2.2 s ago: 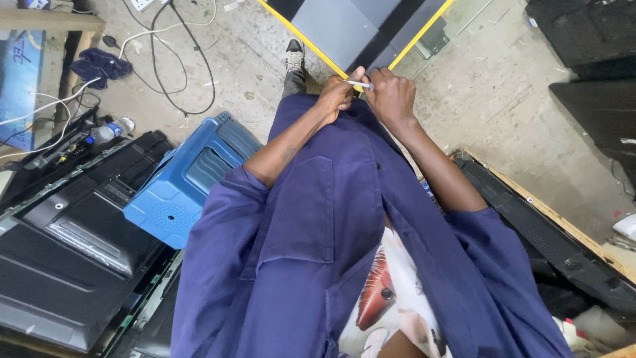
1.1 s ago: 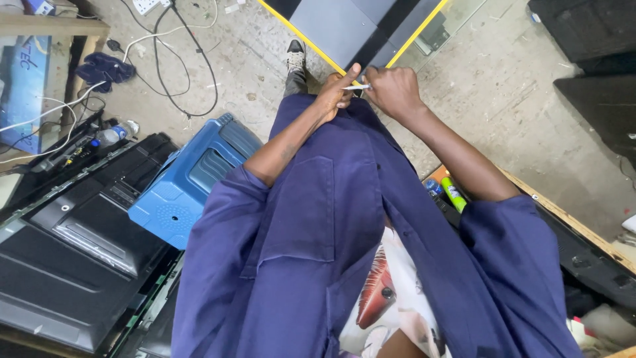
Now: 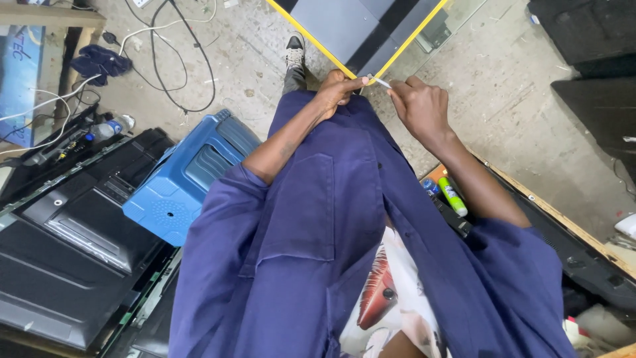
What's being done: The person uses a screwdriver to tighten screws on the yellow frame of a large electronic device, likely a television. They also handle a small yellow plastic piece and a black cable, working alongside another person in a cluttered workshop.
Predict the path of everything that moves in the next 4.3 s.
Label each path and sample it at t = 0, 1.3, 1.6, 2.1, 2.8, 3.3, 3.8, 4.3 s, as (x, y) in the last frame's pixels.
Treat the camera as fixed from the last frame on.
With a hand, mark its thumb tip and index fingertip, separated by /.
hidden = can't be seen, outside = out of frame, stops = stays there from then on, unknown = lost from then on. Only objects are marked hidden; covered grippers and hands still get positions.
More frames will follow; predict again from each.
clear-handled screwdriver: (385, 85) (374, 73) (373, 76) (374, 79) (367, 78) (367, 80) (374, 83) (370, 80)
left hand: (370, 81)/(358, 85) (369, 73)/(343, 81) (372, 79)/(366, 77) (373, 79)/(362, 79) (373, 80)/(355, 81) (367, 67)/(344, 81) (369, 71)/(361, 79) (364, 66)/(351, 78)
right hand: (388, 89)/(394, 88) (404, 85)/(393, 89) (400, 76)/(381, 76) (399, 79)/(399, 91) (395, 81)/(383, 78) (384, 79)/(386, 78) (384, 86)/(395, 86) (375, 80)/(402, 92)

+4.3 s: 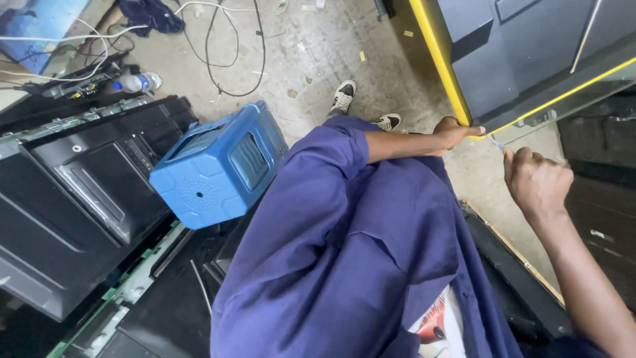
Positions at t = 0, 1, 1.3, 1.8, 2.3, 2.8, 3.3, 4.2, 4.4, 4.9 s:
left hand: (487, 129)/(466, 134) (472, 143)/(457, 139) (469, 144)/(460, 140) (472, 145)/(457, 139) (472, 143)/(459, 139) (473, 143)/(461, 139) stops
right hand: (506, 148)/(529, 166) (500, 158)/(516, 159) (503, 157)/(516, 166) (502, 156)/(518, 162) (504, 149)/(519, 171) (502, 152)/(516, 163) (500, 159)/(513, 156) (499, 151)/(508, 169) (502, 160)/(512, 158) (506, 167)/(506, 163)

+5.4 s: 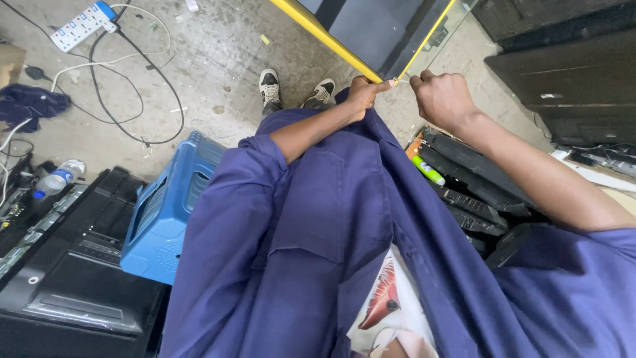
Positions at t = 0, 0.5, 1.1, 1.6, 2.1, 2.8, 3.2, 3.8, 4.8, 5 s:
clear-handled screwdriver: (406, 82) (405, 83) (410, 82) (408, 82) (416, 81) (407, 77) (412, 75) (431, 39) outside outside
left hand: (393, 85)/(384, 86) (393, 85)/(384, 87) (397, 82)/(384, 85) (398, 84)/(388, 85) (401, 85)/(391, 83) (396, 84)/(390, 79) (390, 84)/(387, 78) (364, 61)/(361, 62) (274, 31)/(281, 56) outside/(213, 4)
right hand: (424, 93)/(425, 91) (430, 94)/(423, 88) (420, 82)/(423, 87) (422, 85)/(424, 93) (430, 85)/(419, 90) (419, 80)/(415, 81) (419, 78)/(415, 75) (432, 49)/(428, 37) outside outside

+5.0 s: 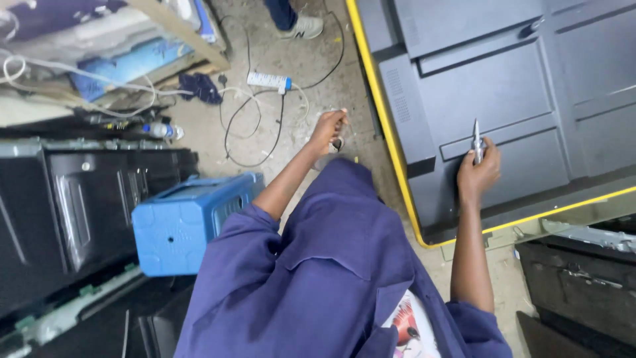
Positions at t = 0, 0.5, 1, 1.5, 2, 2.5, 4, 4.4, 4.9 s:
clear-handled screwdriver: (477, 142) (484, 141) (486, 139) (487, 136) stops
black power cable: (328, 75) (334, 36) (338, 21) (337, 19) (338, 18) (337, 17) (367, 61) stops
left hand: (345, 108)/(344, 122) outside outside outside outside outside (422, 130)/(422, 141) (420, 159)/(429, 163) (441, 200)/(441, 211)
right hand: (473, 153)/(485, 137) (476, 142)/(488, 131) (479, 139)/(491, 127) (478, 137)/(490, 126) (478, 136)/(490, 125) (478, 135)/(490, 125) (430, 223)/(447, 236) (408, 243)/(419, 255) (426, 297)/(434, 308)

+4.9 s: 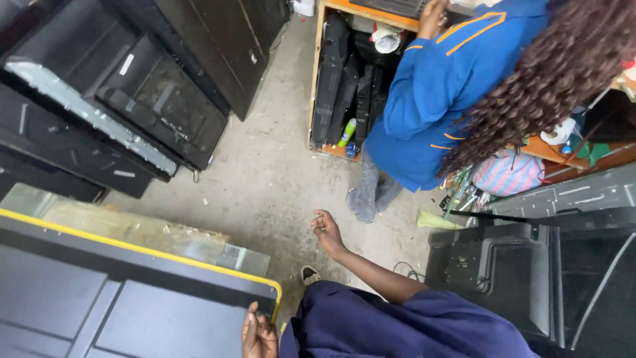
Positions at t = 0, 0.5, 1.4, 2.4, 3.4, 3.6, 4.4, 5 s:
left hand: (250, 316)/(256, 304) (289, 271)/(298, 262) outside/(264, 354) outside outside outside outside outside
right hand: (314, 225)/(313, 213) (344, 222)/(341, 216) (283, 343)/(276, 347) outside outside outside outside outside

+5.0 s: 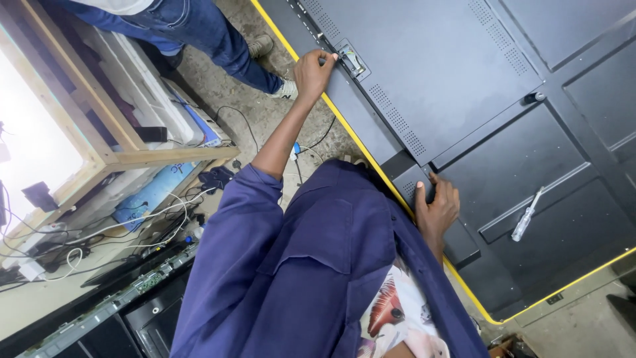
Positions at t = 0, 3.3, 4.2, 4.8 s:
black power cable: (329, 127) (324, 28) (331, 36) hidden
small black rectangular cover plate: hidden outside (359, 72) (357, 55)
left hand: (336, 54)/(332, 63) outside (332, 64)/(328, 66) (344, 53)/(340, 56)
right hand: (423, 183)/(431, 175) outside (369, 87)/(372, 86) (360, 72)/(368, 57)

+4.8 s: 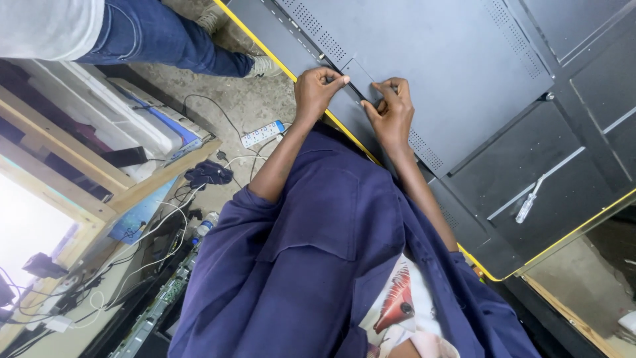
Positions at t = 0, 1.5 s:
right hand: (368, 99)/(375, 83) (370, 97)/(377, 96)

